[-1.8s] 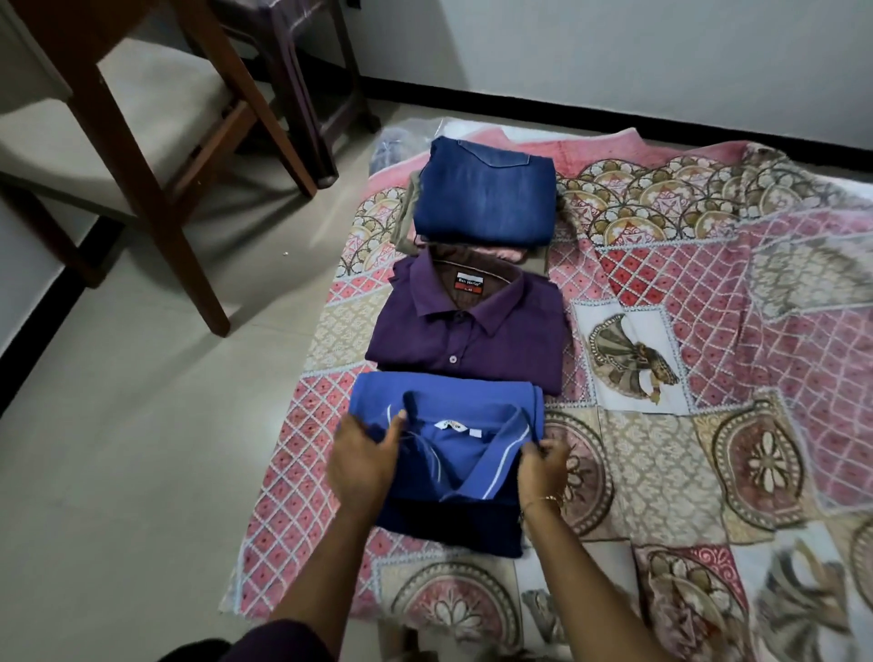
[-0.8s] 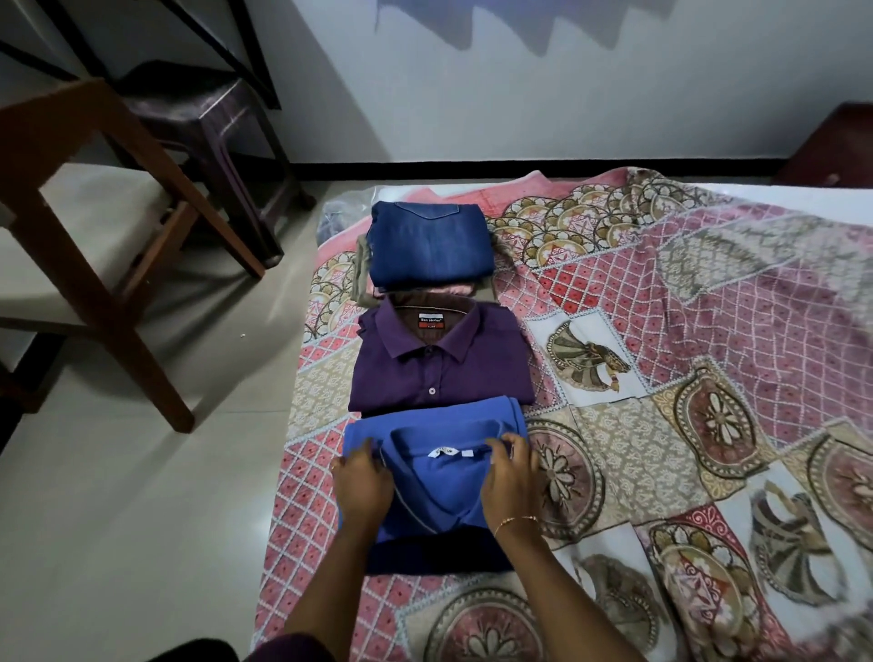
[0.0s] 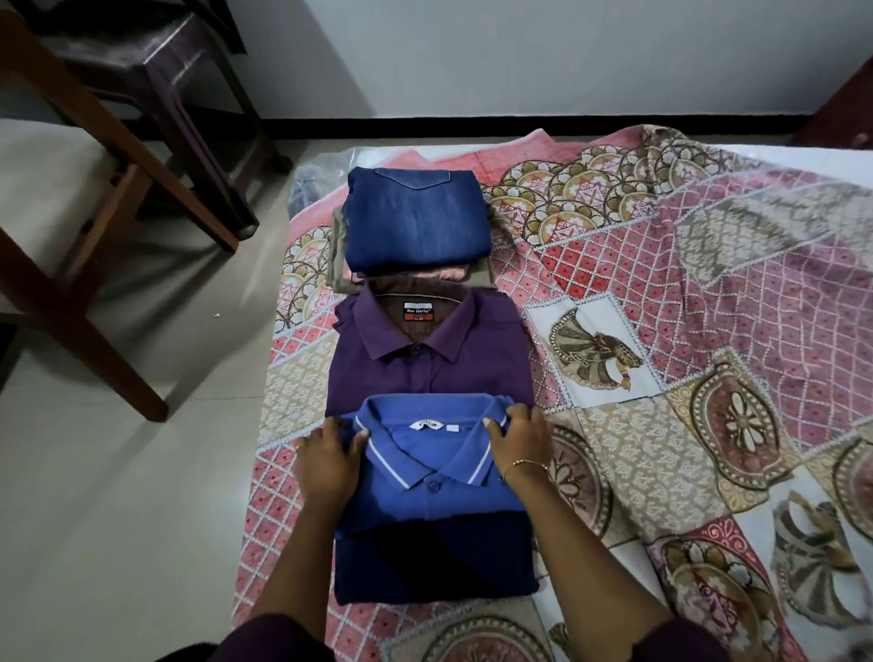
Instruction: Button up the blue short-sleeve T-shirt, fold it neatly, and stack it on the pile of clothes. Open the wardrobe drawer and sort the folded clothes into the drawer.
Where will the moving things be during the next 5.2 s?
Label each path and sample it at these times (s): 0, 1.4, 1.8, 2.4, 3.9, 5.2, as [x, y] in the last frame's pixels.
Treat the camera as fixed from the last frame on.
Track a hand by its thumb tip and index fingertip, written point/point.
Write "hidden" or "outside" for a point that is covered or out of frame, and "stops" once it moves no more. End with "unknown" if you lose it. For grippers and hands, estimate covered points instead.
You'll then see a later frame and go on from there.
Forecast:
blue polo T-shirt: [428, 457] [432, 524] [426, 573] stops
left hand: [362, 436]/[333, 434] [329, 476]/[318, 482] [420, 318]/[401, 319] unknown
right hand: [489, 419]/[513, 416] [524, 468]/[541, 467] [572, 380]/[591, 380] unknown

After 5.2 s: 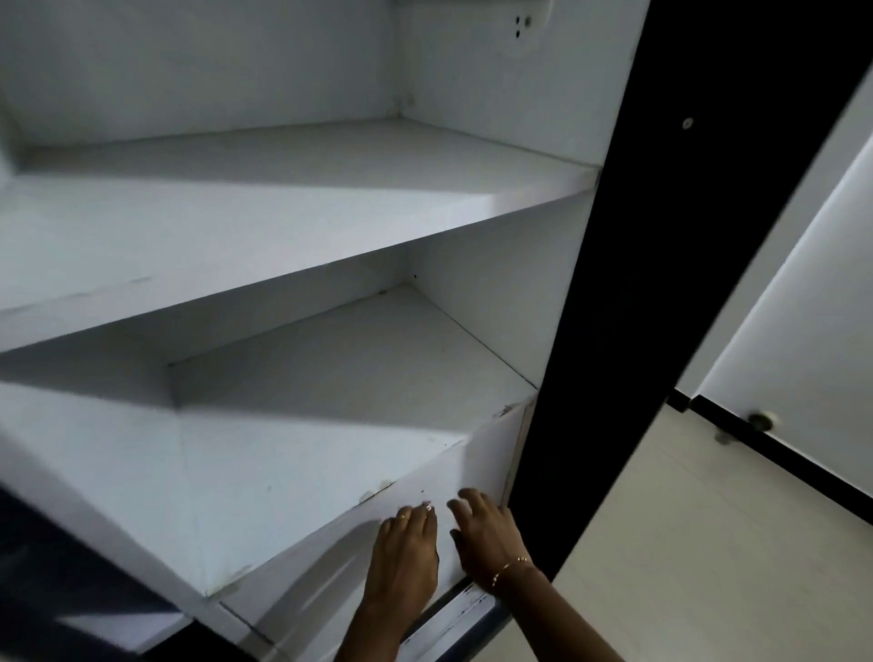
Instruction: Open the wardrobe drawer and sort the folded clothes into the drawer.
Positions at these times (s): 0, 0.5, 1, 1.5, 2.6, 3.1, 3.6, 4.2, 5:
white drawer with metal handle: [382, 553] [382, 553] [382, 553] [397, 530] outside outside outside stops
left hand: [436, 609]/[437, 551] [422, 595]/[425, 547] [411, 591]/[401, 548] [426, 584]/[413, 527] outside outside outside unknown
right hand: [448, 563]/[448, 520] [446, 587]/[425, 530] [423, 601]/[406, 560] [434, 582]/[422, 509] outside/[533, 653] outside outside unknown

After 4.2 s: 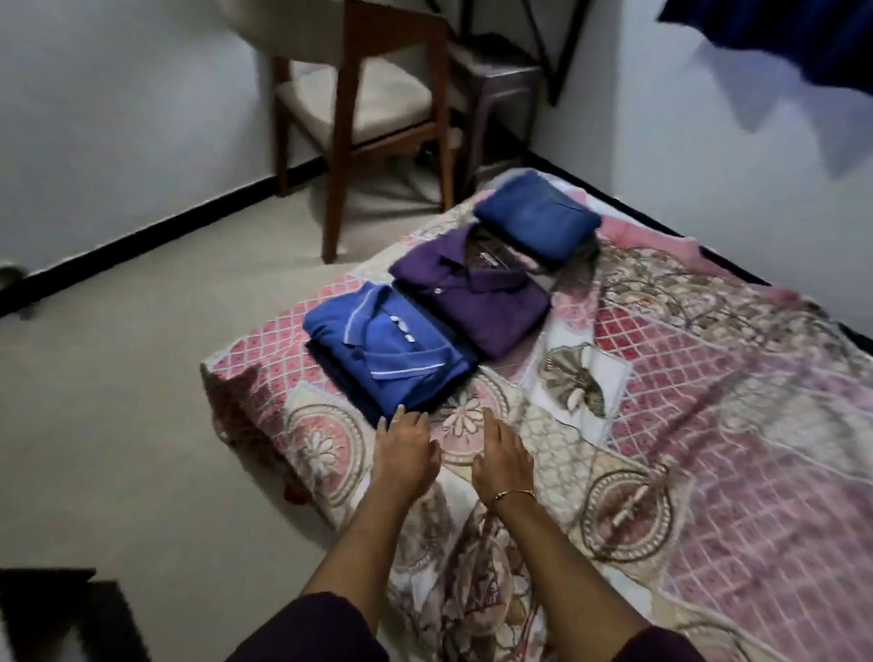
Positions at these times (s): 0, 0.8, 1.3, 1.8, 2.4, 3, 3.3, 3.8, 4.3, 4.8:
blue polo T-shirt: [386, 347] [407, 348] [400, 338] [407, 326] [114, 325] outside outside outside outside outside
folded dark navy clothes: [349, 386] [380, 396] [371, 380] [385, 378] [181, 427] outside outside outside outside hidden
left hand: [433, 434]/[426, 411] [378, 297]/[359, 320] [396, 287]/[378, 319] [387, 275]/[384, 291] outside outside outside outside outside outside
right hand: [484, 456]/[488, 410] [425, 353]/[472, 390] [431, 351]/[450, 392] [453, 341]/[476, 361] [165, 266]/[232, 266] outside outside outside outside outside

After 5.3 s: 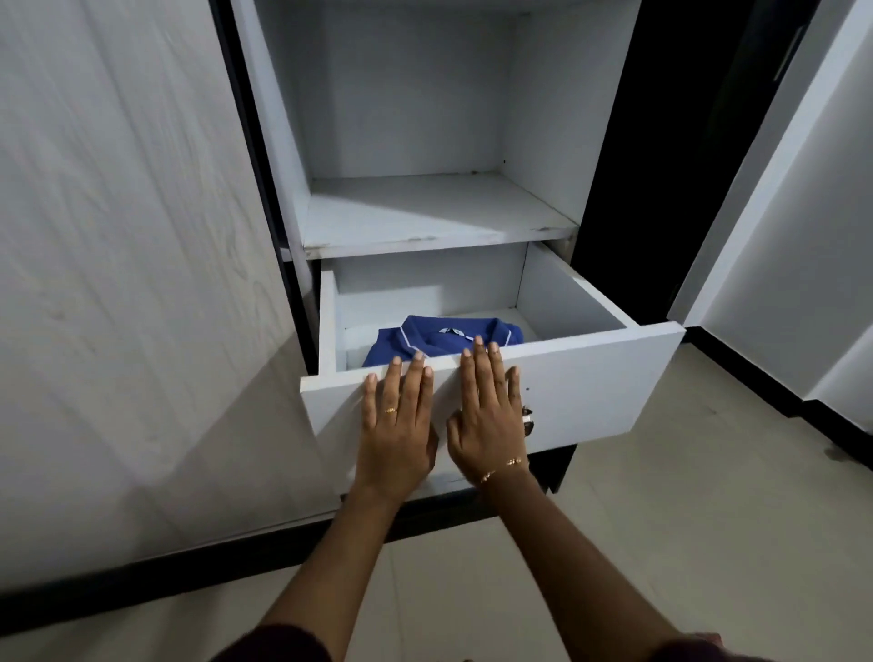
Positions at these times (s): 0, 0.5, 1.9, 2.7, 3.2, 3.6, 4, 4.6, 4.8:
white drawer with metal handle: [494, 407] [482, 384] [435, 302] stops
white drawer with metal handle: hidden [435, 373] [435, 373] [435, 373] [438, 380] [447, 420] [465, 473] [461, 475] [451, 485]
left hand: [429, 415]/[418, 363] [421, 405]/[414, 340] [427, 413]/[440, 378] [452, 434]/[438, 390] [462, 443]/[446, 398] [464, 517]/[455, 471] [488, 603]/[469, 541] [471, 553]/[474, 498] [481, 539]/[485, 487]
right hand: [454, 413]/[469, 354] [438, 376]/[457, 320] [454, 438]/[441, 407] [446, 423]/[440, 389] [450, 425]/[445, 379] [465, 468]/[457, 419] [492, 531]/[478, 470] [493, 536]/[478, 474] [508, 531]/[493, 468]

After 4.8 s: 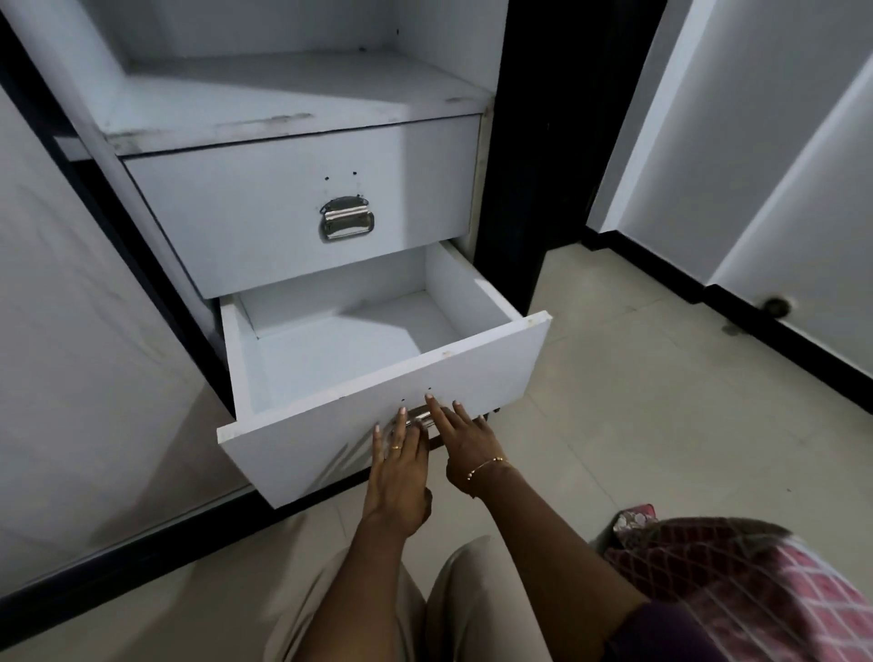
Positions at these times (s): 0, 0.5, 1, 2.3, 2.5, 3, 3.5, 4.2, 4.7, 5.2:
folded purple shirt: hidden hidden hidden hidden hidden hidden outside [468, 291] [418, 287] [399, 306]
left hand: [427, 469]/[424, 411] [645, 482]/[697, 416] unknown
right hand: [456, 454]/[430, 389] [717, 510]/[732, 408] unknown

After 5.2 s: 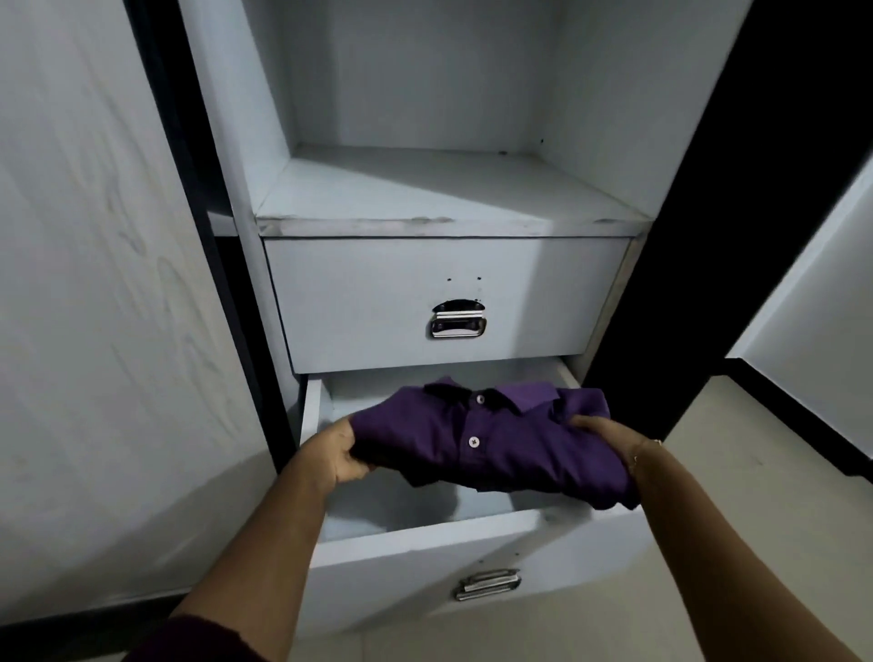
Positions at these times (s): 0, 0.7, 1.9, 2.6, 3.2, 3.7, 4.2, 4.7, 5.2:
folded purple shirt: [491, 441] [439, 466] [433, 449] hidden hidden hidden hidden hidden hidden
white drawer with metal handle: [471, 571] [471, 571] [465, 528] [439, 410] [434, 403] [428, 394] stops
left hand: [388, 415]/[398, 423] [361, 487]/[349, 459] [390, 643]/[400, 495] [399, 424]/[381, 356] [407, 403]/[376, 353] [416, 514]/[425, 471] [423, 529]/[430, 487] [424, 532]/[430, 490] [444, 537]/[433, 491]
right hand: [563, 419]/[560, 435] [483, 448]/[505, 435] [449, 572]/[467, 469] [405, 419]/[435, 358] [392, 401]/[429, 351] [437, 524]/[434, 481] [447, 519]/[437, 482] [444, 521]/[441, 475] [439, 536]/[443, 479]

